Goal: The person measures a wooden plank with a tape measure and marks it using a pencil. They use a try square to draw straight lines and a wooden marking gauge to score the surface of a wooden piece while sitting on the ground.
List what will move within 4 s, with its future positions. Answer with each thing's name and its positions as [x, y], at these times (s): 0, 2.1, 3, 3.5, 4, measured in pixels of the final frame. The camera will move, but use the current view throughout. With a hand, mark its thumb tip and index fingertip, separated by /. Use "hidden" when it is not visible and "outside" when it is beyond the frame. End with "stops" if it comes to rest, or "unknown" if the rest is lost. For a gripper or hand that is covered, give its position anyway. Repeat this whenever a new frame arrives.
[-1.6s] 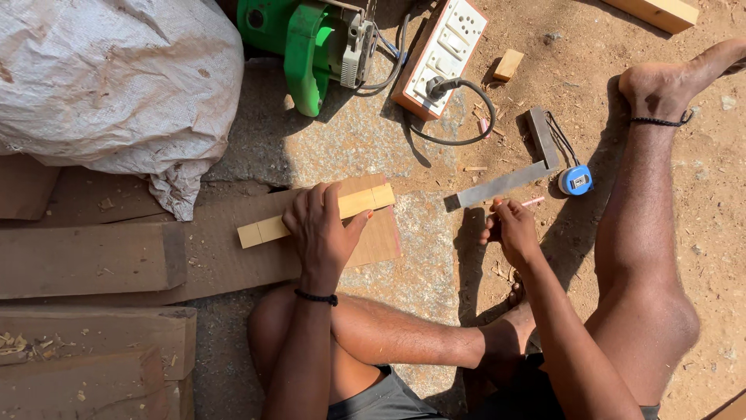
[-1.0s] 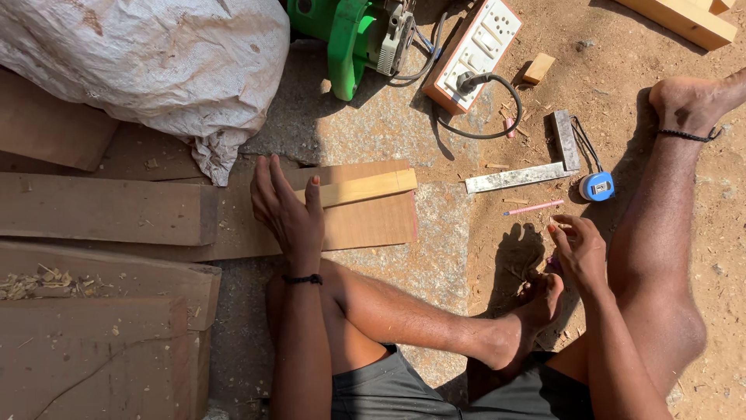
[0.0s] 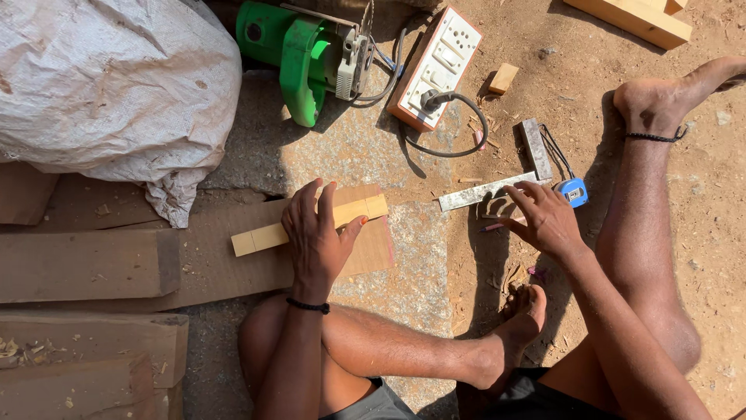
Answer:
short marked wooden piece: [310, 225] [300, 251] [321, 226] [318, 234] [318, 234]
bunch of wooden battens: [635, 16] outside [474, 244] [445, 271] [445, 271]
left hand: [366, 218]/[336, 181] [342, 240]/[323, 207] [337, 247]/[316, 229] [353, 225]/[336, 203] [365, 192]/[348, 172]
right hand: [504, 219]/[509, 185] [584, 18]/outside [465, 253]/[504, 235] [608, 146]/[612, 142] [646, 45]/[663, 26]

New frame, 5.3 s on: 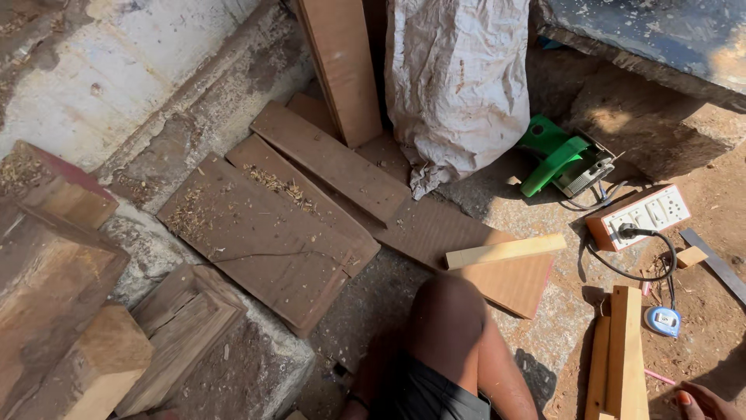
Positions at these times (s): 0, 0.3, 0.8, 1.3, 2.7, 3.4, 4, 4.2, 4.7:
short marked wooden piece: [506, 251] [506, 251] [506, 251] hidden [442, 210] [431, 267] [406, 289] [440, 306] [480, 323]
left hand: [361, 358]/[348, 358] [402, 314]/[388, 312] [477, 319]/[467, 306] [506, 394]/[502, 377] [443, 245]/[426, 227] [390, 341]/[408, 338] [401, 361]/[416, 364] [436, 377]/[447, 373] [502, 400]/[501, 404]
right hand: [668, 369]/[672, 366] [607, 357]/[608, 349] outside outside outside outside outside outside outside

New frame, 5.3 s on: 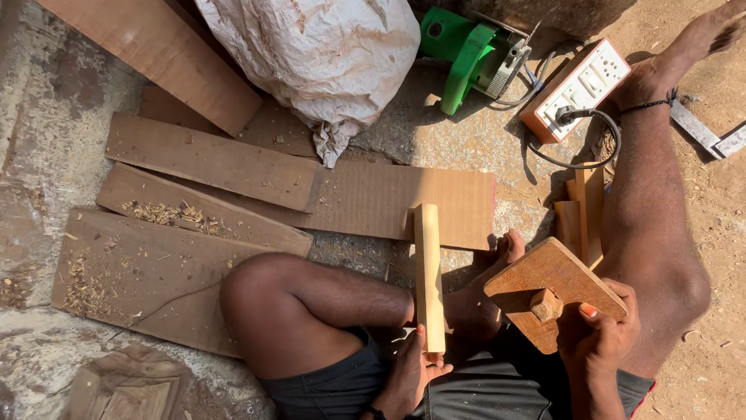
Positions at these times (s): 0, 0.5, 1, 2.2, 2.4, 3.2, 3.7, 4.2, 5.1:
short marked wooden piece: [429, 280] [425, 272] [447, 265] [425, 314] [391, 335] [411, 351] [422, 342] [441, 341] [444, 334]
wooden marking gauge: [552, 294] [510, 262] [504, 261] [524, 273] [509, 265] [420, 284] [415, 263] [421, 254] [420, 252]
left hand: [421, 326]/[438, 332] [440, 333]/[421, 323] [425, 291]/[406, 275] [438, 278]/[431, 274] [391, 293]/[392, 282] [423, 360]/[425, 338] [441, 354]/[434, 330] [452, 361]/[448, 328] [464, 348]/[455, 316]
right hand: [593, 308]/[598, 293] [547, 272]/[561, 260] [521, 273]/[538, 264] [527, 305]/[529, 276] [519, 299]/[526, 275] [429, 309]/[445, 282] [415, 293]/[441, 252] [428, 278]/[450, 251] [427, 274]/[440, 243]

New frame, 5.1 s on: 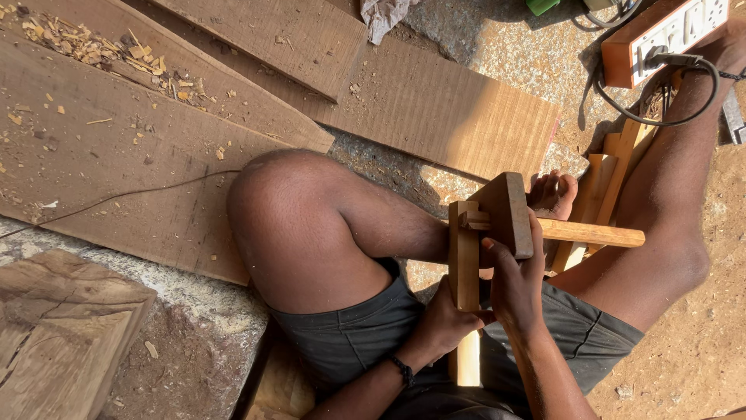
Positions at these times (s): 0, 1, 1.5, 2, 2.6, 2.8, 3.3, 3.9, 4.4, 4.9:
short marked wooden piece: [464, 294] [463, 283] [460, 275] [458, 271] [463, 279] [457, 281] [449, 283] [448, 291] [450, 284] [453, 282]
wooden marking gauge: [505, 219] [504, 226] [503, 221] [495, 207] [483, 130] [543, 135] [527, 201] [489, 240] [494, 198] [538, 157]
left hand: [487, 317]/[480, 279] [485, 304]/[471, 267] [487, 299]/[464, 260] [485, 291]/[463, 261] [479, 302]/[459, 274] [468, 304]/[454, 263] [464, 307]/[457, 274] [474, 309]/[455, 274] stops
right hand: [491, 242]/[512, 206] [487, 255]/[505, 220] [489, 243]/[495, 229] [487, 228]/[488, 222] [477, 169]/[492, 152] [533, 154]/[574, 143] [523, 221]/[537, 203] [475, 258]/[502, 229] [482, 213]/[497, 192] [523, 183]/[534, 173]

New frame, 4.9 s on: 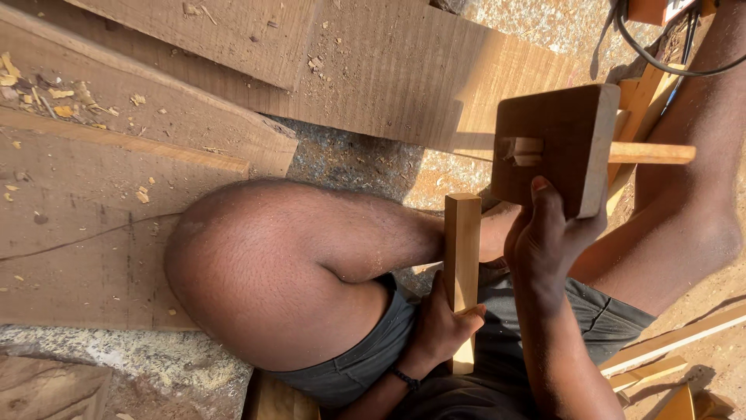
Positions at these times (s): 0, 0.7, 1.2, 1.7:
short marked wooden piece: [462, 283] [464, 295] [480, 213] [470, 157]
wooden marking gauge: [555, 149] [517, 193] [636, 240] [695, 265]
left hand: [484, 311]/[461, 267] [488, 322]/[473, 283] [513, 230]/[492, 217] [492, 158]/[457, 134]
right hand: [538, 183]/[551, 169] [509, 221]/[526, 198] [633, 267]/[654, 243] [680, 297]/[714, 266]

